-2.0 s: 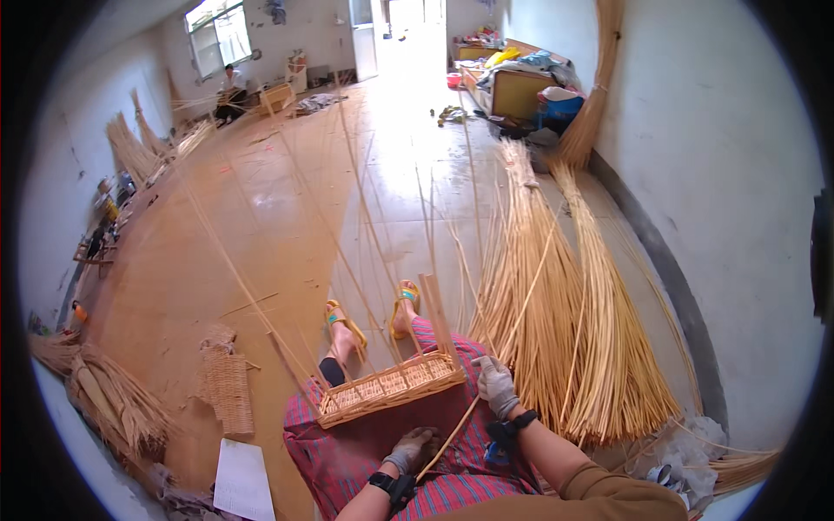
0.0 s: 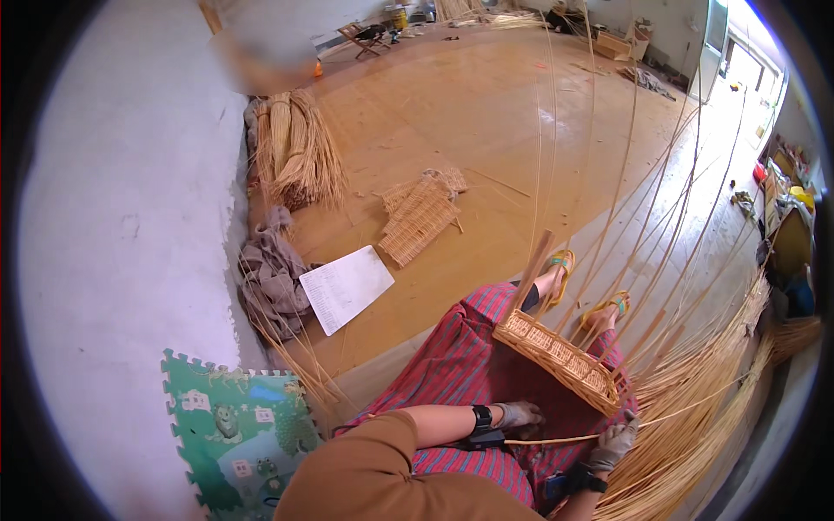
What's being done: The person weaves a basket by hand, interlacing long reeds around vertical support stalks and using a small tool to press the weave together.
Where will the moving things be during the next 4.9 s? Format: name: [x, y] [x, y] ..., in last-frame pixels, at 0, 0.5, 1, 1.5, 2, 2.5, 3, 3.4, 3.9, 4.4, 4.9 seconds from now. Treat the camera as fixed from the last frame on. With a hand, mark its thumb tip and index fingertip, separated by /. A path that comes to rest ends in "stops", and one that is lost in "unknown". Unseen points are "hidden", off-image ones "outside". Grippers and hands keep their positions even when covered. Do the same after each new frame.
long thick reed: [625, 427] [620, 428] [626, 427] [627, 429] [608, 442] [602, 450] [612, 448] stops
long pale weaving reed: hidden hidden hidden hidden hidden [630, 402] [646, 405] [643, 409] [667, 404] [670, 394] [668, 391]
left hand: [540, 419]/[541, 421] [538, 417]/[541, 420] [544, 420]/[545, 423] [544, 421]/[546, 424] [565, 420]/[570, 424] [555, 447]/[542, 456] [546, 428]/[533, 437] [550, 427]/[536, 435] [547, 427]/[535, 434] [540, 423]/[530, 429] [540, 420]/[530, 426]
right hand: [637, 418]/[628, 413] [632, 411]/[625, 408] [633, 408]/[628, 406] [632, 408]/[632, 405] [620, 440]/[630, 425] [570, 430]/[573, 420] [601, 426]/[595, 409] [603, 427]/[600, 409] [604, 427]/[601, 411] [603, 423]/[597, 407] [600, 419]/[597, 406]

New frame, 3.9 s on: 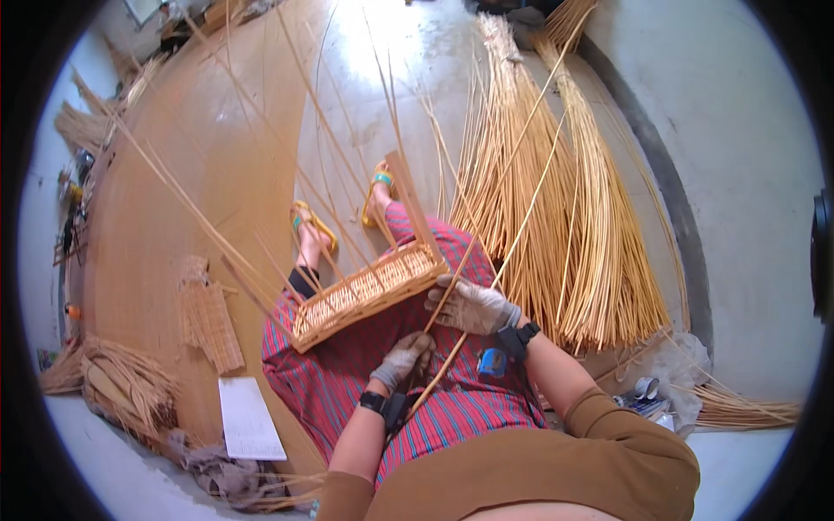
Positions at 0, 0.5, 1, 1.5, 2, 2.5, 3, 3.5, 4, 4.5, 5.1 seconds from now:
long pale weaving reed: [494, 195] [488, 183] [480, 185] [479, 187] [502, 229] [495, 236] [493, 234] [500, 236] [502, 236] [527, 223] [552, 234]
left hand: [430, 335]/[432, 348] [426, 334]/[428, 345] [419, 336]/[421, 347] [421, 337]/[422, 348] [390, 324]/[374, 305] [381, 322]/[364, 294] [378, 328]/[359, 301] [368, 334]/[367, 312] [378, 323]/[372, 301] [387, 332]/[378, 306] [386, 330]/[377, 308]
right hand: [461, 284]/[442, 279] [458, 281]/[437, 279] [450, 284]/[433, 280] [449, 286]/[432, 279] [453, 288]/[433, 278] [453, 287]/[431, 280] [449, 284]/[427, 281] [458, 290]/[434, 287] [459, 281]/[435, 278] [500, 260]/[489, 272] [463, 266]/[453, 276]

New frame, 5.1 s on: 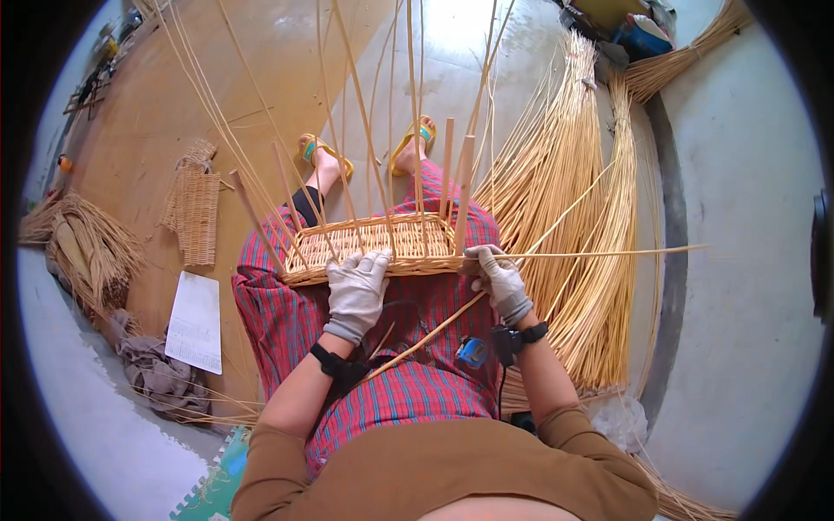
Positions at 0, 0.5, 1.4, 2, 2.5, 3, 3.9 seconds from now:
long pale weaving reed: [573, 254] [584, 252] [543, 199] [600, 202] [294, 280] [429, 90] [492, 143]
left hand: [383, 278]/[384, 253] [443, 262]/[439, 255] [452, 262]/[441, 215] [456, 267]/[457, 225] [382, 239]/[390, 231] [461, 179]/[456, 182] [387, 279]/[397, 247]
right hand: [485, 247]/[470, 252] [500, 253]/[506, 239] [542, 202]/[527, 199] [559, 236]/[529, 244] [433, 247]/[440, 233] [431, 238]/[447, 234] [449, 231]/[458, 218]

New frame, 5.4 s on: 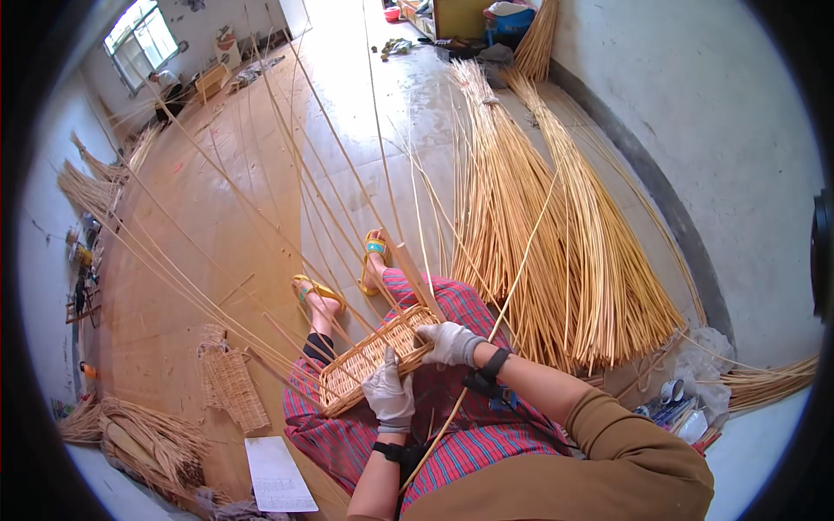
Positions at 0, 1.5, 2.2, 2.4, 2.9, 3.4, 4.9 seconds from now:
right hand: [423, 358]/[421, 343] [442, 360]/[437, 353] [581, 290]/[592, 281] [594, 321]/[602, 319] [547, 311]/[537, 309] [581, 322]/[602, 311] [612, 337]/[618, 337]

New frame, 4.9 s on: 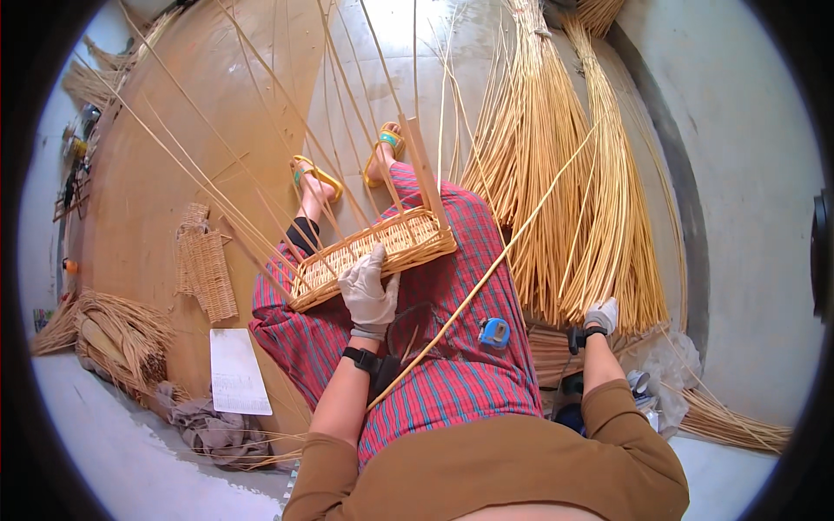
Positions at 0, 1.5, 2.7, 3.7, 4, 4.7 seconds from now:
long thick reed: [493, 267] [470, 222] [473, 323] stops
long thin weaving reed: hidden [624, 232] [543, 202] [569, 168] [550, 159] [496, 166]
left hand: [394, 274]/[379, 248] [413, 311]/[418, 298] [427, 319]/[430, 306] [415, 240]/[407, 240] [402, 230]/[391, 241] [432, 331]/[439, 326]
right hand: [601, 301]/[607, 303] [609, 291]/[609, 295] [463, 227]/[467, 226] [485, 211]/[480, 207] [463, 226]/[458, 219] [462, 252]/[466, 242]

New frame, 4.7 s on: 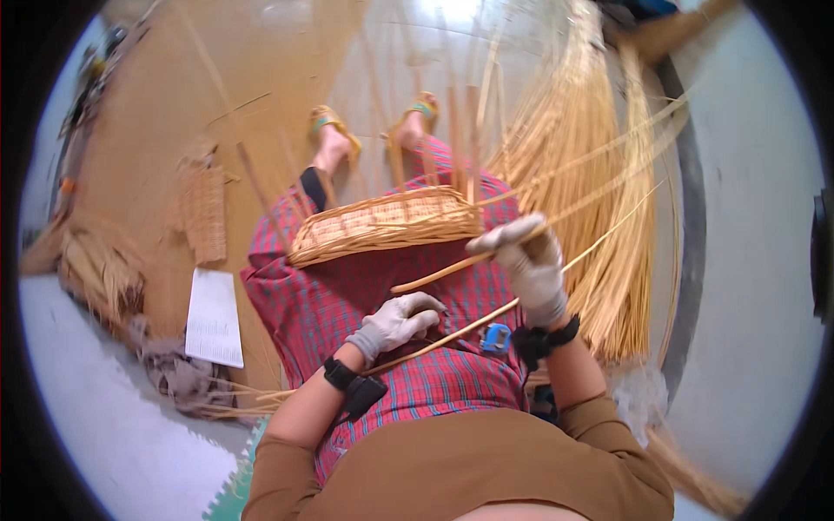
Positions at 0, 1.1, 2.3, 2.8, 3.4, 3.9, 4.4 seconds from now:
partly woven rectangular basket: [384, 225] [368, 231] [383, 231] [385, 230] [378, 227] [385, 220] [377, 197]
long thin weaving reed: [586, 156] [586, 156] [586, 156] [617, 179] [609, 167] stops
long tan weaving reed: [560, 218] [388, 80] [581, 227] [541, 133] [479, 35] hidden hidden
left hand: [436, 317]/[442, 313] [400, 230]/[400, 235] [411, 229]/[395, 239] [385, 204]/[369, 190] [457, 205]/[459, 210] [392, 233]/[369, 193] [385, 201]/[366, 182]
right hand: [498, 247]/[506, 238] [390, 169]/[374, 129] [463, 261]/[441, 269] [517, 193]/[508, 196] [455, 139]/[448, 99] [416, 239]/[428, 184] [401, 200]/[423, 165]

